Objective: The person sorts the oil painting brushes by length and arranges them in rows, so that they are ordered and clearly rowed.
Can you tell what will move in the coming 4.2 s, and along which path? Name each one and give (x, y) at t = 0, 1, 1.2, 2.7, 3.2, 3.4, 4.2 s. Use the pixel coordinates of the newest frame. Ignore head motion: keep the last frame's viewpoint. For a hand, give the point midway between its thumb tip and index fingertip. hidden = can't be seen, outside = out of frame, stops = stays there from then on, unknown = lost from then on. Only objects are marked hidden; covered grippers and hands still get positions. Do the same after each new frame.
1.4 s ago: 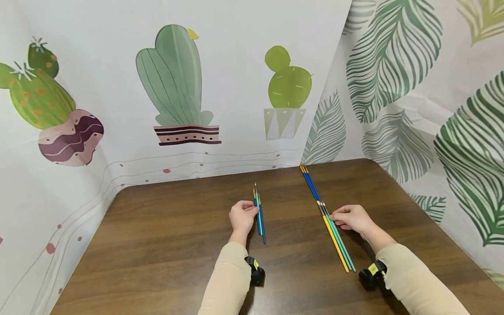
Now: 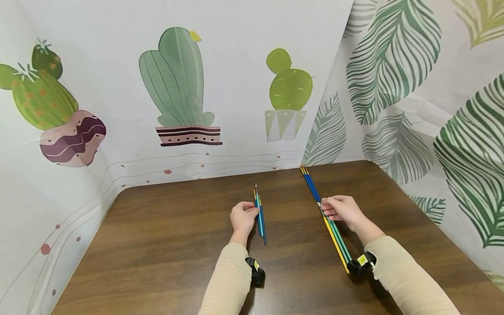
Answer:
short blue paintbrush: (262, 220) (262, 219) (263, 219) (264, 220) (272, 212) (273, 212) (276, 208)
right hand: (324, 202) (288, 201) (279, 203) (261, 208) (269, 203) (269, 203) (273, 197)

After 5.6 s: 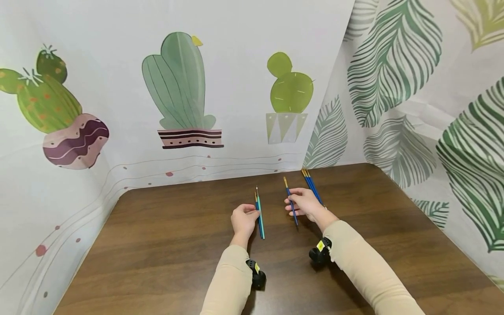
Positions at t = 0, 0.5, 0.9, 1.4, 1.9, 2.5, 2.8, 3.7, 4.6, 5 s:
short blue paintbrush: (291, 203) (297, 198) (301, 191) (314, 186) (320, 184) (317, 186) stops
right hand: (290, 194) (296, 193) (302, 188) (314, 182) (321, 181) (318, 183) (318, 185) (322, 181) (313, 182) (296, 191)

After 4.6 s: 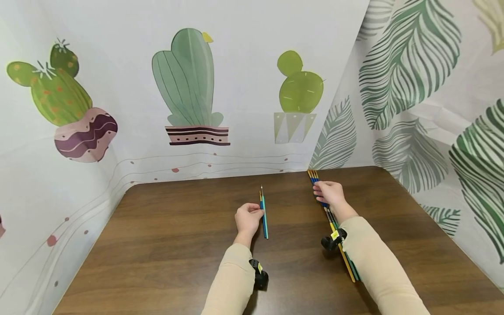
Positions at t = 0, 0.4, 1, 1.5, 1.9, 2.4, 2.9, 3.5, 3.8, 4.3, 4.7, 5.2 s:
long mint green paintbrush: (265, 212) (265, 212) (265, 212) (265, 212) (264, 211) (265, 211) (269, 211) (276, 211) (280, 211) (290, 212) (301, 213) (316, 215)
right hand: (319, 183) (301, 191) (275, 201) (268, 201) (266, 202) (263, 204) (267, 203) (274, 201) (279, 200) (289, 201) (300, 201) (314, 201)

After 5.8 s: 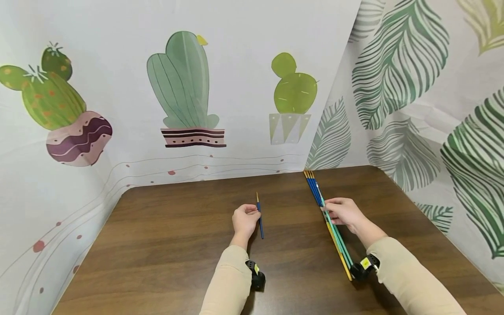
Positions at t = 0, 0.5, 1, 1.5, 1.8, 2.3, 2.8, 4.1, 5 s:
long mint green paintbrush: (328, 218) (340, 226) (345, 234) (345, 240) stops
short blue paintbrush: (260, 215) (260, 215) (260, 216) (260, 215) (260, 215) (259, 212) (261, 211) (297, 195) (307, 193)
left hand: (259, 212) (259, 212) (261, 211) (261, 211) (261, 211) (259, 212) (261, 209) (297, 192) (306, 190)
right hand: (326, 205) (337, 213) (341, 222) (342, 229) stops

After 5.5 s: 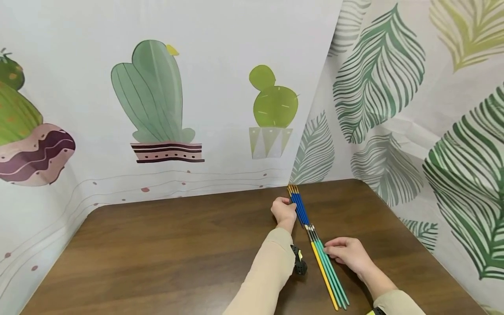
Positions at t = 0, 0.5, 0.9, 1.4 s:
left hand: (294, 204) (287, 205) (271, 214) (241, 226)

